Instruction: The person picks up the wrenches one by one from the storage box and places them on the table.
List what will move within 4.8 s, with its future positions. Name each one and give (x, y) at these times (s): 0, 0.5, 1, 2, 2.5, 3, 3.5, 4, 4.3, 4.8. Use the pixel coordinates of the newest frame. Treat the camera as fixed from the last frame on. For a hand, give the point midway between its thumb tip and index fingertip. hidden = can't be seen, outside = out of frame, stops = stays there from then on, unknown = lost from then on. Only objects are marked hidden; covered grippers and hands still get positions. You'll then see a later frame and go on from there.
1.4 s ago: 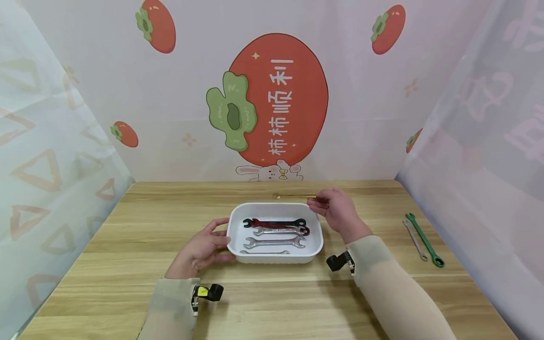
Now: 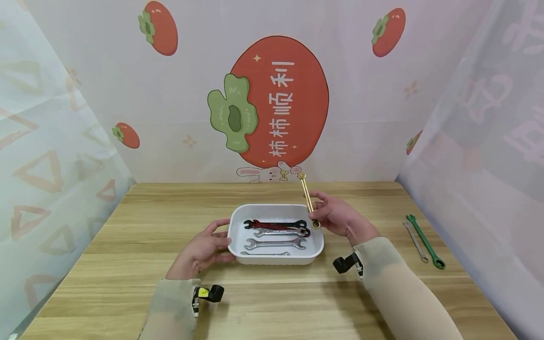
gold ratchet wrench: (309, 200) (315, 202) (320, 207) (382, 225) (408, 239) (409, 244) stops
right hand: (307, 205) (313, 205) (320, 203) (383, 220) (408, 232) (412, 238) (417, 234) (412, 216) (391, 197) (319, 197)

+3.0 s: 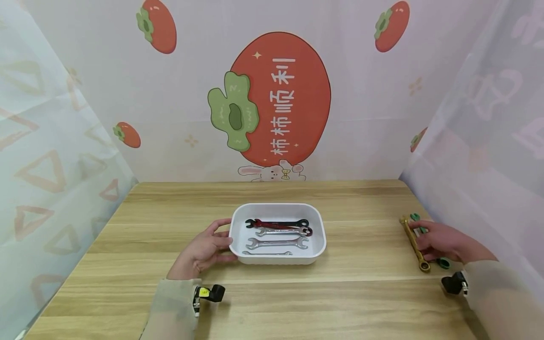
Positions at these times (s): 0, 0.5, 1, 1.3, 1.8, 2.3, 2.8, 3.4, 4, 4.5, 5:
right hand: (416, 237) (422, 233) (417, 215) (395, 196) (321, 197) (275, 220) (265, 226) (266, 219) (262, 239) (262, 247) (262, 247)

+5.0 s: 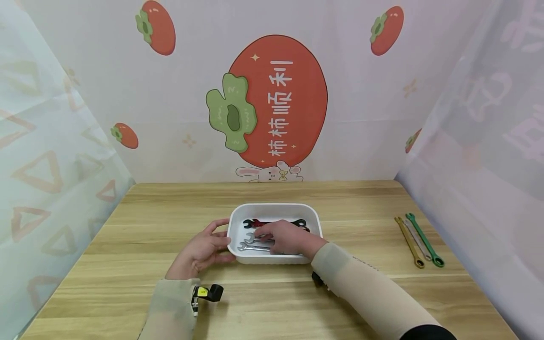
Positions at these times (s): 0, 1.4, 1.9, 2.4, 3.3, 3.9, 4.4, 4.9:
small silver open-end wrench: (263, 248) (268, 239) (275, 221) (287, 213) (357, 212) (390, 225) (401, 236) (399, 240)
right hand: (260, 247) (269, 237) (274, 220) (287, 209) (357, 209) (390, 222) (400, 231) (401, 235)

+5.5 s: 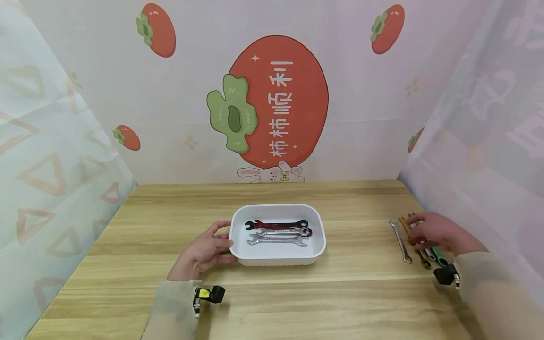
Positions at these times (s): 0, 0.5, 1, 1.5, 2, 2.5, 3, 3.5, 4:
right hand: (411, 230) (395, 213) (363, 193) (300, 197) (277, 213) (272, 235) (275, 241) stops

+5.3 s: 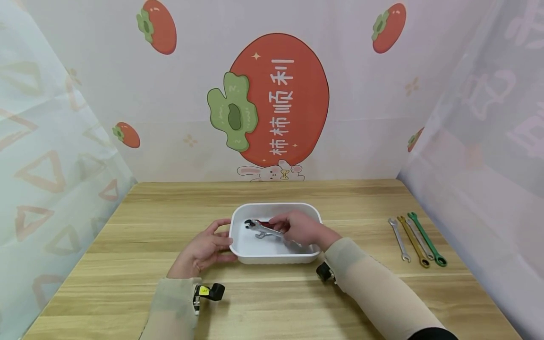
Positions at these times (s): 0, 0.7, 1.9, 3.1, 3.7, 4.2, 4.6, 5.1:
large silver open-end wrench: (277, 233) (281, 227) (345, 214) (390, 241) (395, 243) stops
right hand: (278, 232) (278, 226) (344, 209) (390, 235) (399, 233) (390, 221) (394, 223) (370, 192)

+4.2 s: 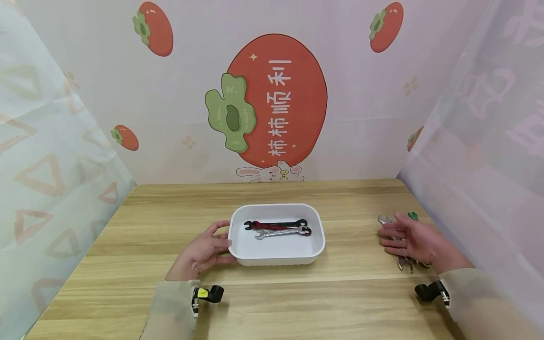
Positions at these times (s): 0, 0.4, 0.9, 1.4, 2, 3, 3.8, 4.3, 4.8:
medium silver open-end wrench: (281, 233) (281, 233) (281, 233) (281, 233) (281, 235) (280, 241) (280, 237) (282, 234) (288, 219)
right hand: (390, 221) (394, 223) (369, 192) (285, 201) (275, 211) (277, 239) (279, 234) (282, 232) (283, 214)

